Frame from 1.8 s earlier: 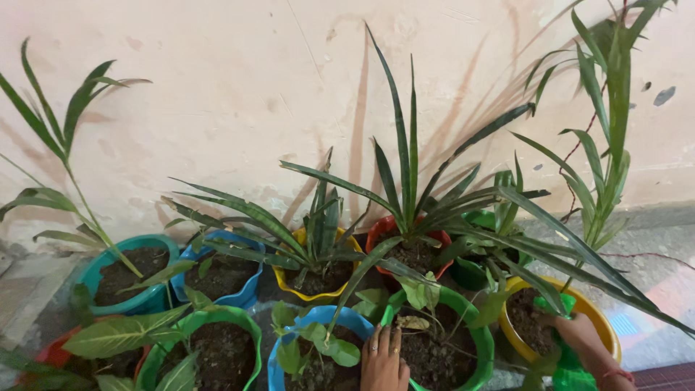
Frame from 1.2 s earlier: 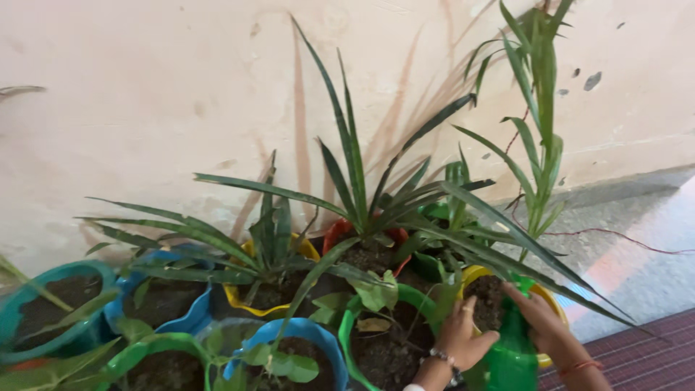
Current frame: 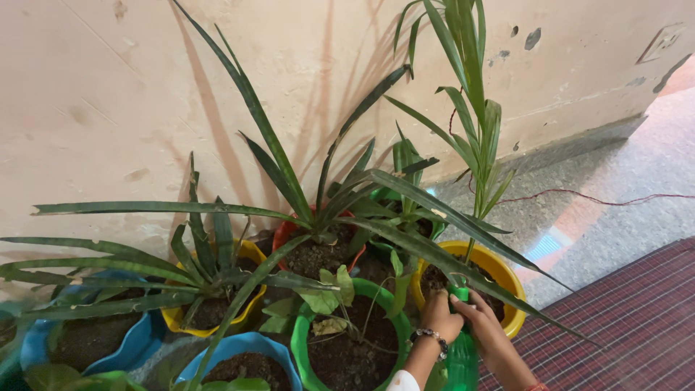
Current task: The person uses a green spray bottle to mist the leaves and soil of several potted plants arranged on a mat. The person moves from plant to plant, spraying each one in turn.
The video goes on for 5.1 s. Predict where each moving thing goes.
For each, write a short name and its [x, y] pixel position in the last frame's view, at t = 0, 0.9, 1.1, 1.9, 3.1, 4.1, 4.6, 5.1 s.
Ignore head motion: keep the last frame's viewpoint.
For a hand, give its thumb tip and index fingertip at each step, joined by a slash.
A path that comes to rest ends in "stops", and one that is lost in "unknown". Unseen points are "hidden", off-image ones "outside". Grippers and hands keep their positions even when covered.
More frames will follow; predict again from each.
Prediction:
green spray bottle: [462, 345] [471, 343] [478, 339] [491, 358] [404, 242] [401, 300] outside outside
left hand: [463, 307]/[451, 294] [478, 306]/[464, 297] [489, 302]/[476, 295] [502, 337]/[479, 332] [401, 214]/[390, 208] [393, 257]/[394, 253] [344, 389]/[326, 375] outside
right hand: [456, 299]/[452, 290] [467, 298]/[462, 298] [476, 293]/[479, 303] [484, 327]/[489, 320] [389, 208]/[389, 203] [377, 259]/[389, 251] [327, 389]/[336, 358] outside

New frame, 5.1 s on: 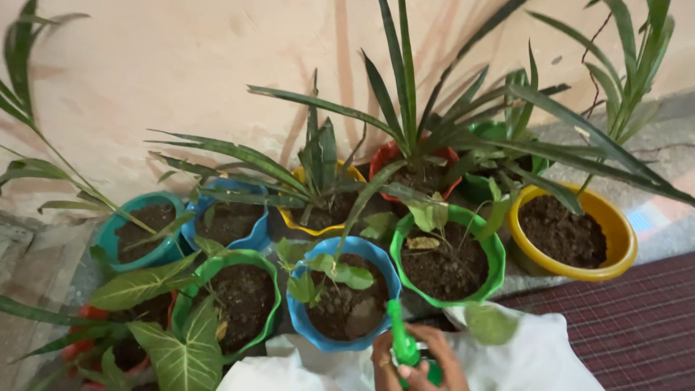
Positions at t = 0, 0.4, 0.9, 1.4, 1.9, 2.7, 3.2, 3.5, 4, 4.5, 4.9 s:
green spray bottle: [410, 356] [390, 365] [376, 364] [379, 366] [377, 376] [396, 313] [391, 294] [413, 310] [429, 357] [411, 378] [379, 381]
left hand: [419, 355]/[402, 330] [393, 351]/[364, 315] [335, 305]/[323, 285] [331, 314]/[322, 289] [329, 312]/[323, 289] [319, 313]/[305, 300] [317, 314]/[298, 296] [318, 315]/[298, 297] [315, 314]/[296, 297] [308, 314]/[295, 297] [307, 316]/[296, 297]
right hand: [401, 367]/[405, 325] [374, 333]/[375, 315] [348, 323]/[345, 317] [352, 332]/[345, 322] [349, 342]/[347, 329] [361, 273]/[359, 270] [352, 267]/[348, 266] [377, 275]/[379, 278] [394, 319]/[397, 311] [385, 352]/[382, 340] [353, 352]/[349, 343]

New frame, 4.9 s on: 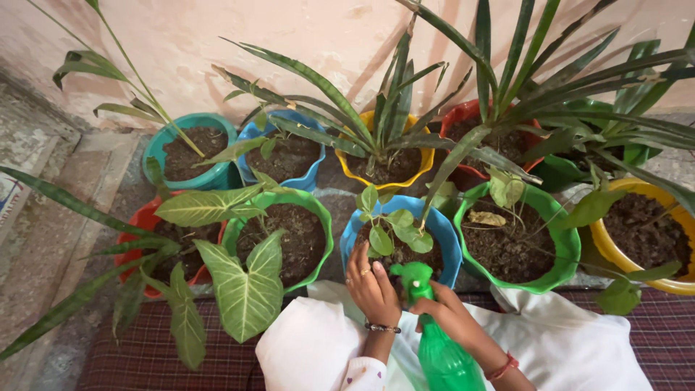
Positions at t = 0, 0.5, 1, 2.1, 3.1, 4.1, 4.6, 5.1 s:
green spray bottle: [439, 340] [455, 329] [501, 300] [513, 329] [533, 306] [561, 205] [577, 165] [559, 155]
left hand: [376, 262]/[365, 242] [389, 261]/[371, 244] [483, 280]/[475, 253] [507, 257]/[481, 220] [510, 259]/[483, 222] [501, 243]/[485, 219] [487, 169]/[482, 156] [493, 153]/[475, 136]
right hand: [416, 307]/[409, 298] [447, 294]/[439, 277] [503, 252]/[494, 244] [522, 287]/[515, 281] [532, 249]/[524, 250] [562, 135]/[536, 147] [533, 104]/[528, 113] [510, 103]/[515, 116]

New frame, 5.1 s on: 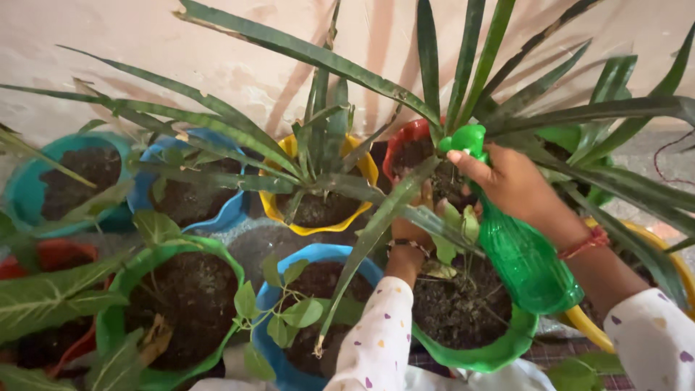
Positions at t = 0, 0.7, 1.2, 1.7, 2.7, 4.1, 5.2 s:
green spray bottle: [513, 230] [516, 258] [557, 262] [524, 235] [605, 264] [607, 223] [663, 291]
left hand: [441, 199]/[421, 176] [442, 200]/[421, 175] [443, 199]/[423, 176] [443, 198]/[424, 175] [479, 222]/[481, 204] [509, 193]/[515, 162] [509, 207]/[510, 175]
right hand: [455, 159]/[462, 170] [449, 212]/[471, 203] [485, 209]/[512, 206] [502, 157]/[497, 163] [599, 172]/[574, 181] [601, 139]/[589, 151] [597, 210]/[606, 208]

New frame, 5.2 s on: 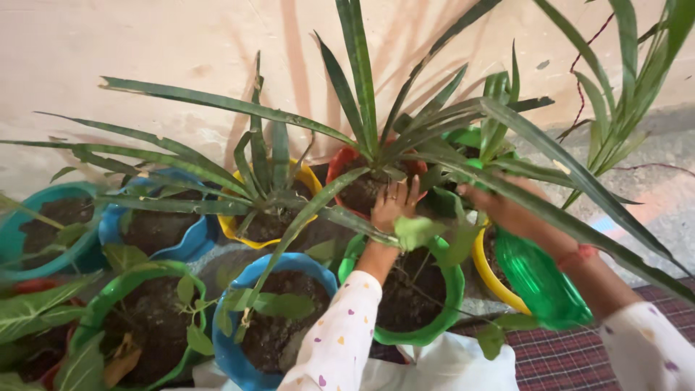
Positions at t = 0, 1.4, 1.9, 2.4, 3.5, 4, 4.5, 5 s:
green spray bottle: [523, 252] [550, 326] [552, 318] [541, 311] [574, 348] [578, 374] outside outside
left hand: [423, 203]/[414, 175] [513, 290]/[490, 242] [509, 275]/[488, 236] [550, 256]/[526, 246] [591, 303]/[580, 283] [588, 325]/[573, 306] outside/[401, 359] outside
right hand: [463, 194]/[481, 191] [530, 255]/[528, 262] [521, 246]/[530, 247] [548, 236]/[524, 246] [593, 284]/[581, 277] [592, 312]/[592, 307] [422, 384]/[426, 352] outside

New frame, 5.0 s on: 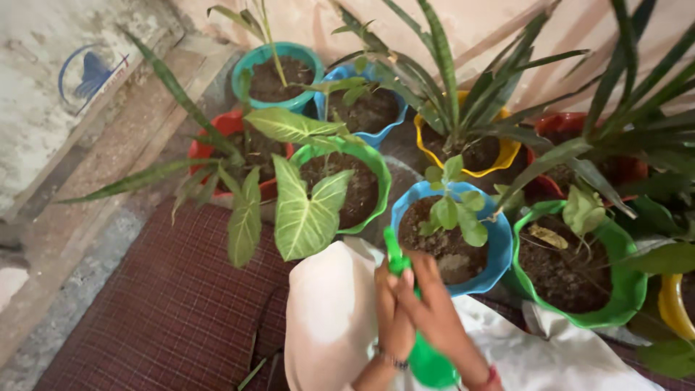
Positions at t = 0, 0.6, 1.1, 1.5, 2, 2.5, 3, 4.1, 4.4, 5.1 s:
green spray bottle: [418, 320] [385, 252] [393, 241] [392, 235] [388, 239] [387, 241] [390, 232] [449, 315] [451, 315] [466, 329]
left hand: [406, 275]/[404, 260] [362, 202]/[371, 195] [364, 205]/[353, 194] [359, 200]/[355, 198] [368, 192]/[366, 195] [361, 195]/[353, 192] [349, 200]/[358, 198] [459, 281]/[446, 265] [463, 286]/[448, 267] [474, 301]/[453, 277]
right hand: [395, 282]/[397, 255] [359, 201]/[368, 197] [355, 190]/[365, 174] [354, 190]/[363, 183] [355, 190]/[367, 192] [353, 196]/[358, 193] [345, 205]/[348, 190] [444, 279]/[449, 272] [445, 282]/[449, 279] [466, 295]/[466, 283]

